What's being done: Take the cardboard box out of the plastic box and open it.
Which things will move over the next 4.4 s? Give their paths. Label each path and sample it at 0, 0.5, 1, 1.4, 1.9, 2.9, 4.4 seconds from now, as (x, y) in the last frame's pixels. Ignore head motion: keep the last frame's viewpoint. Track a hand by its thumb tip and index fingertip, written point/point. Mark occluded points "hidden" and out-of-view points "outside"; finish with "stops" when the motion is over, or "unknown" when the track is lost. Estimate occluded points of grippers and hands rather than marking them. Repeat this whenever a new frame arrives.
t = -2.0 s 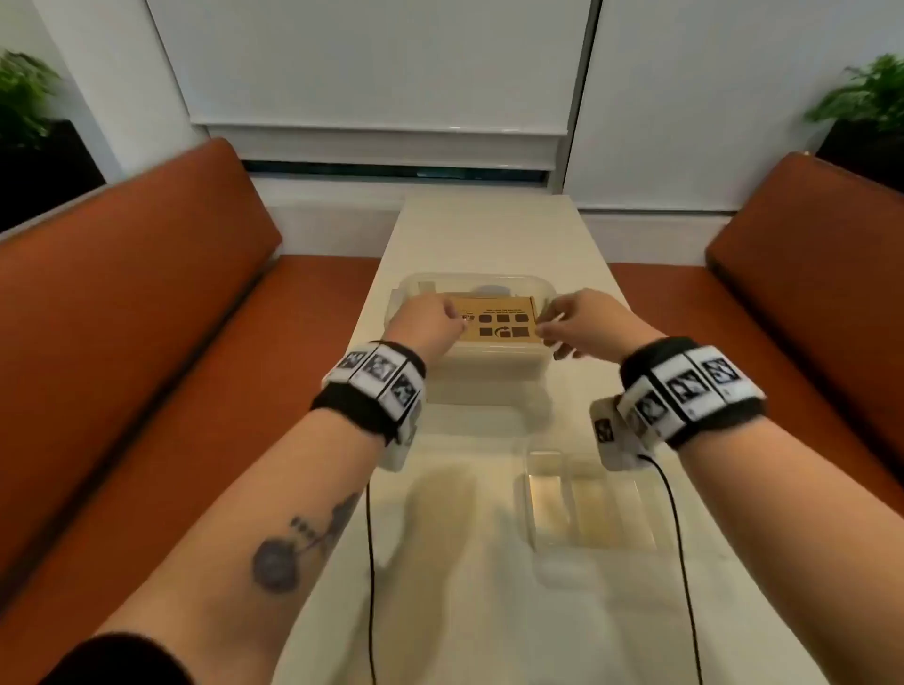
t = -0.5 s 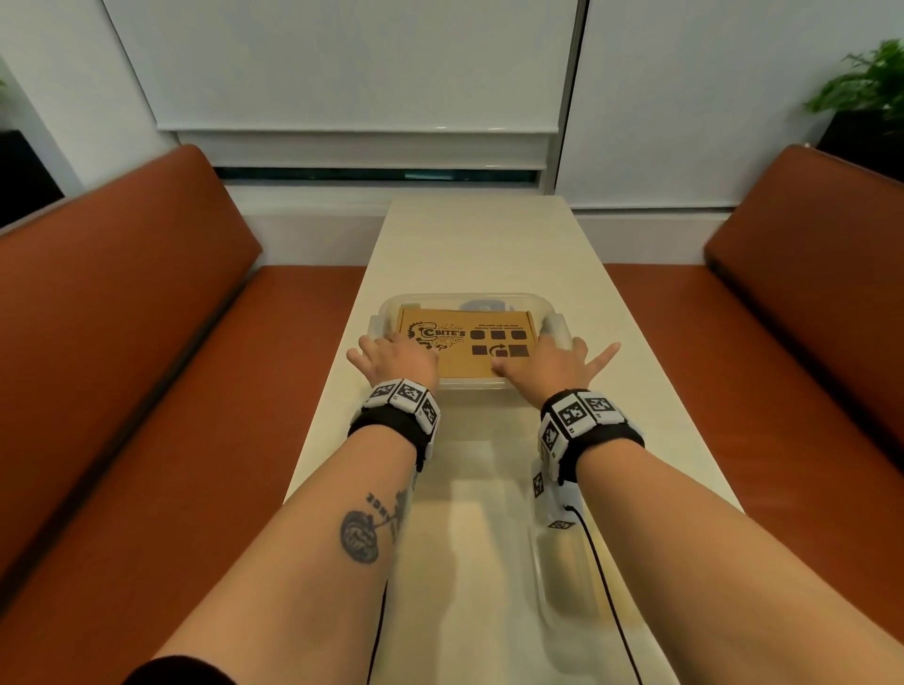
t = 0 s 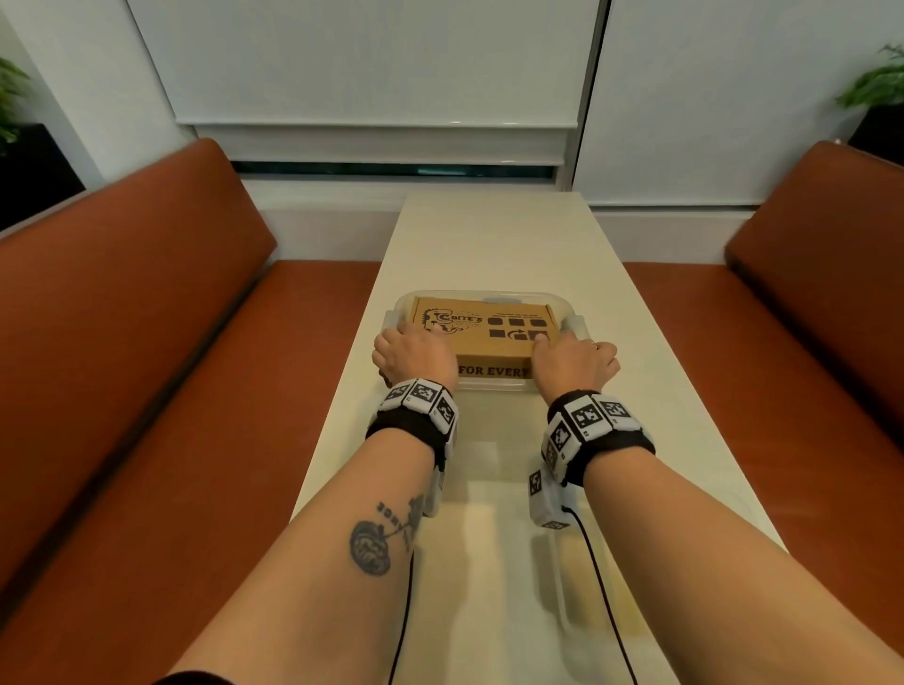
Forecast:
brown cardboard box: (482, 335) (481, 323) (472, 323) (452, 393) (440, 517) (431, 550) (433, 534)
left hand: (429, 322)/(404, 332) (424, 312)/(403, 320) (401, 300)/(387, 301) (359, 378)/(343, 373) (340, 508)/(330, 492) (346, 528)/(340, 525) (351, 383)/(347, 412)
right hand: (548, 333)/(562, 341) (542, 322)/(554, 320) (542, 332)/(556, 319) (535, 399)/(565, 362) (510, 521)/(553, 478) (484, 533)/(513, 524) (553, 411)/(540, 406)

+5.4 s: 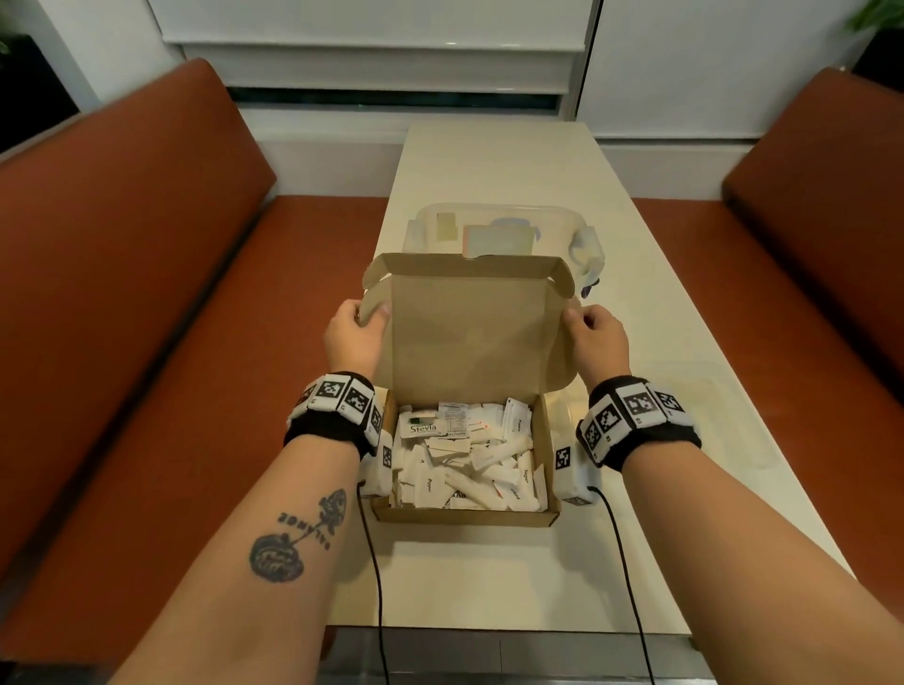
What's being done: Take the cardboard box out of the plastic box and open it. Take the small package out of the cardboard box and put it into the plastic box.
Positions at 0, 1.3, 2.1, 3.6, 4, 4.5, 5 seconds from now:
bunch of white packets: (459, 432) (462, 426) (476, 394) (461, 390) (490, 389) (514, 398) (529, 384)
white stick packet: hidden hidden hidden hidden (538, 357) (554, 370) (597, 402)
left hand: (384, 300)/(376, 314) (446, 415)/(446, 406) (433, 344)/(487, 369) (465, 384)/(469, 371) (497, 385)/(504, 378) (519, 383)/(531, 378) (536, 375)/(531, 365)
right hand: (569, 308)/(565, 322) (486, 436)/(484, 436) (481, 391)/(471, 387) (524, 392)/(509, 383) (519, 364)/(526, 373) (526, 366)/(531, 382) (591, 370)/(587, 370)

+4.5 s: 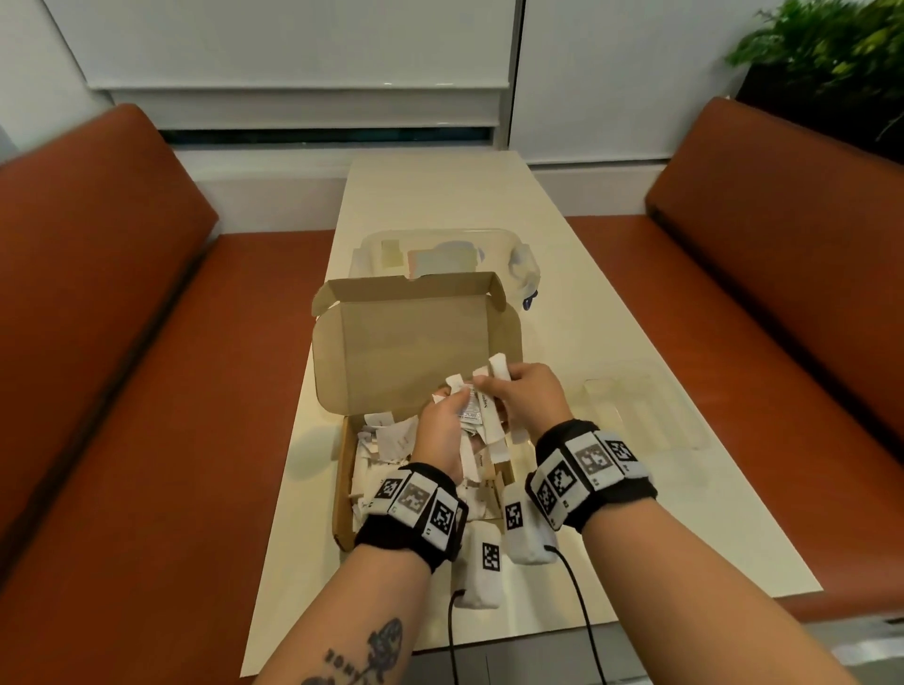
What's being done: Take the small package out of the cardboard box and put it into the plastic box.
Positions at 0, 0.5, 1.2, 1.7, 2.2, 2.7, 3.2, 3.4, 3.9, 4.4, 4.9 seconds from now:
bunch of white packets: (466, 410) (477, 396) (479, 391) (492, 394) (505, 401) (492, 408) (460, 410) (460, 407) (476, 399) (473, 401) (483, 402)
white stick packet: (500, 379) (550, 402) (532, 422) (529, 432) hidden hidden hidden hidden hidden (543, 433) (543, 433)
white stick packet: hidden hidden hidden hidden (548, 395) (567, 405) (543, 429) (541, 429) (545, 426) stops
left hand: (469, 395)/(480, 389) (486, 386)/(480, 377) (488, 377)/(480, 367) (504, 383)/(497, 370) (525, 397)/(510, 380) (503, 402)/(494, 390) (468, 400)/(464, 390) (468, 398)/(464, 387) (483, 390)/(479, 378) (483, 394)/(474, 381) (498, 395)/(488, 385)
right hand: (474, 378)/(481, 392) (535, 376)/(533, 376) (537, 416)/(530, 400) (536, 426)/(524, 416) (526, 378)/(525, 388) (544, 381)/(545, 390) (549, 405)/(543, 409) (547, 406)/(541, 407) (547, 412)/(539, 413) (551, 414)/(537, 406) (534, 404)/(528, 397)

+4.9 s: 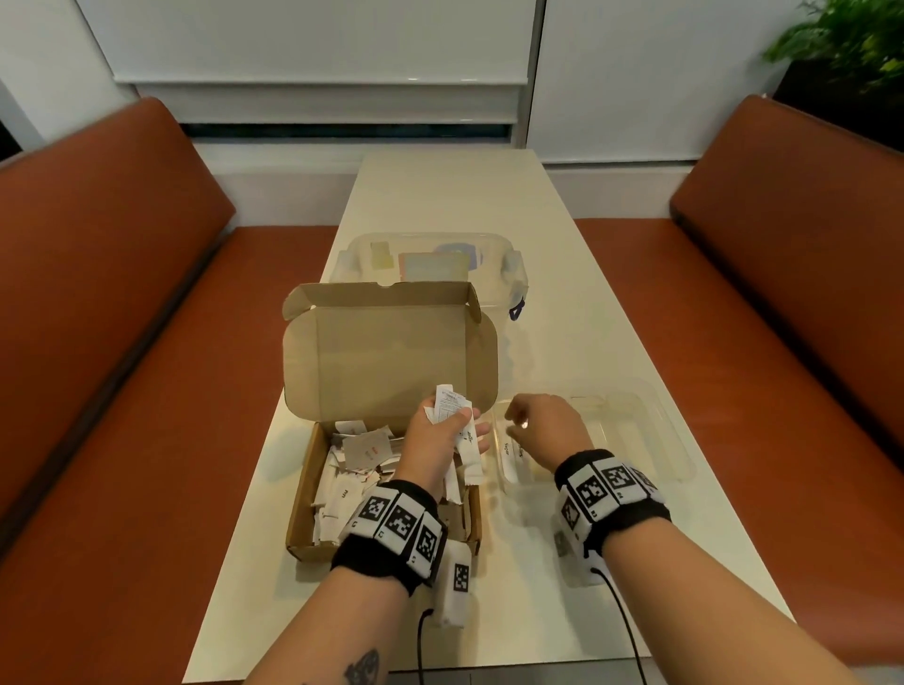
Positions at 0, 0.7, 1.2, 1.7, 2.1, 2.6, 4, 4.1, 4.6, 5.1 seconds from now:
bunch of white packets: (455, 417) (477, 414) (454, 417) (436, 415) (440, 411) (445, 412) (455, 399) (448, 397) (457, 411) (467, 400)
white stick packet: hidden (515, 438) (513, 452) (513, 453) (530, 459) stops
white stick packet: hidden hidden hidden hidden hidden hidden (489, 454) (493, 451) (540, 402) (519, 415)
left hand: (470, 410)/(463, 399) (490, 411)/(489, 400) (470, 411)/(465, 398) (452, 407)/(444, 393) (453, 404)/(444, 390) (461, 407)/(452, 391) (475, 395)/(464, 372) (468, 394)/(458, 372) (471, 403)/(477, 393) (508, 387)/(493, 404)
right hand: (511, 421)/(506, 413) (501, 434)/(511, 409) (529, 426)/(514, 417) (528, 421)/(518, 420) (538, 422)/(528, 413) (549, 431)/(538, 425) (476, 461)/(494, 427) (487, 465)/(500, 427) (544, 414)/(548, 406) (519, 419)/(512, 422)

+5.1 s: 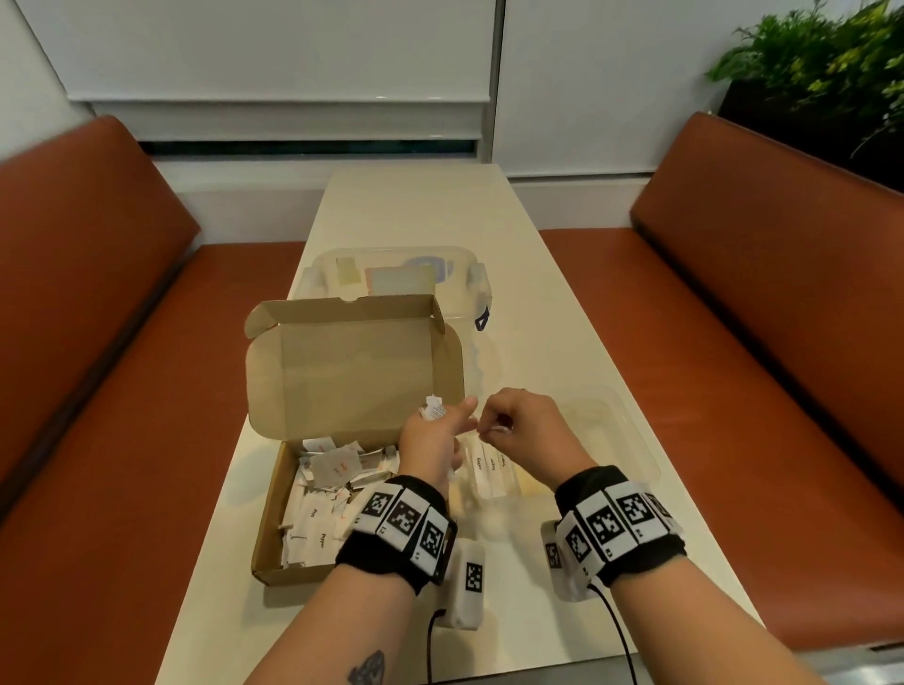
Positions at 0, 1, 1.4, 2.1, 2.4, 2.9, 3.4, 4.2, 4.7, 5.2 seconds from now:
bunch of white packets: (434, 411) (433, 409) (440, 415) (417, 414) (424, 426) (434, 434) (452, 429) (507, 440) (519, 421) (508, 440)
white stick packet: (484, 424) (484, 430) (512, 408) (506, 447) (481, 458) hidden hidden hidden hidden hidden
green and white Stevia sachet: hidden hidden hidden hidden hidden (432, 426) (467, 435) (553, 404) (572, 424) (604, 454)
left hand: (473, 396)/(459, 414) (468, 407)/(455, 408) (479, 416)/(460, 415) (442, 393)/(440, 408) (407, 393)/(431, 412) (422, 404)/(447, 408) (463, 410)/(468, 409) (515, 417)/(520, 411) (542, 416)/(541, 417) (498, 399)/(521, 410)
right hand: (485, 428)/(478, 430) (483, 455)/(488, 437) (493, 413)/(498, 421) (497, 431)/(501, 439) (491, 446)/(487, 438) (482, 448)/(472, 446) (459, 453)/(454, 420) (563, 398)/(552, 403) (572, 415)/(567, 407) (623, 442)/(607, 446)

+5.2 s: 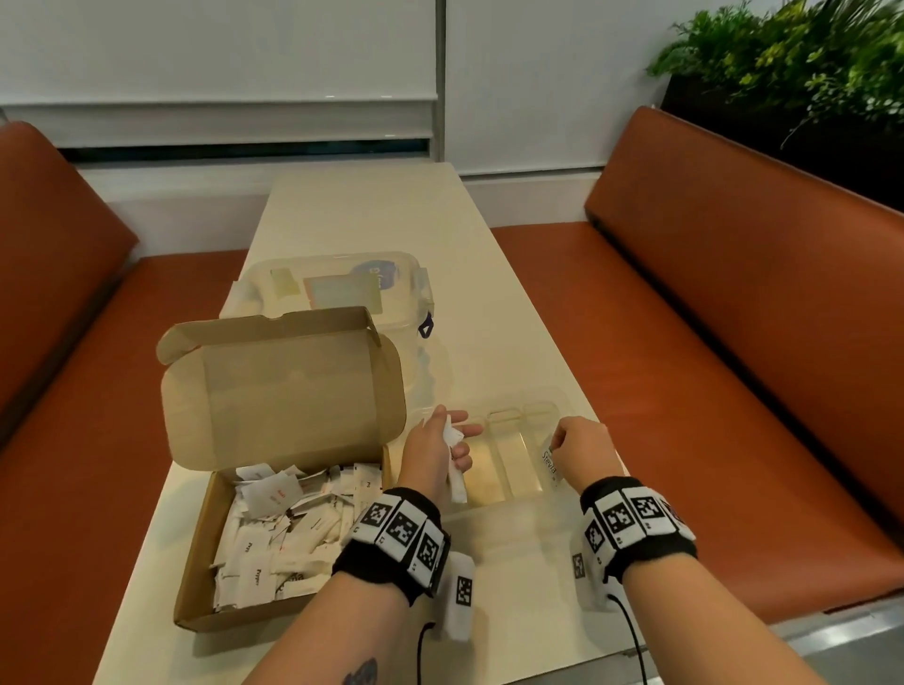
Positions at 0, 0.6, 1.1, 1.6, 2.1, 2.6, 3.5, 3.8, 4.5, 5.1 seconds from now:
bunch of white packets: (453, 452) (449, 442) (452, 439) (447, 441) (437, 427) (395, 425) (381, 448) (381, 448) (417, 443) (429, 457)
white stick packet: hidden hidden hidden (447, 468) (456, 462) (447, 481) (432, 488) (430, 487) (446, 490) hidden
small white rectangular sachet: hidden hidden hidden hidden hidden hidden (379, 444) (379, 444) (422, 441) (478, 410)
left hand: (442, 410)/(466, 420) (439, 399)/(461, 410) (442, 398)/(464, 408) (434, 401)/(456, 411) (438, 404)/(453, 402) (402, 398)/(409, 390) (364, 424)/(393, 419) (364, 426)/(392, 422) (416, 430)/(430, 412) (422, 447)/(431, 432)
right hand: (572, 444)/(556, 449) (563, 445)/(556, 449) (569, 453)/(556, 456) (565, 461)/(545, 455) (444, 437)/(459, 432) (453, 452)/(454, 448) (446, 483)/(440, 462) (446, 476)/(440, 469) (428, 440)/(416, 418) (492, 422)/(483, 401)

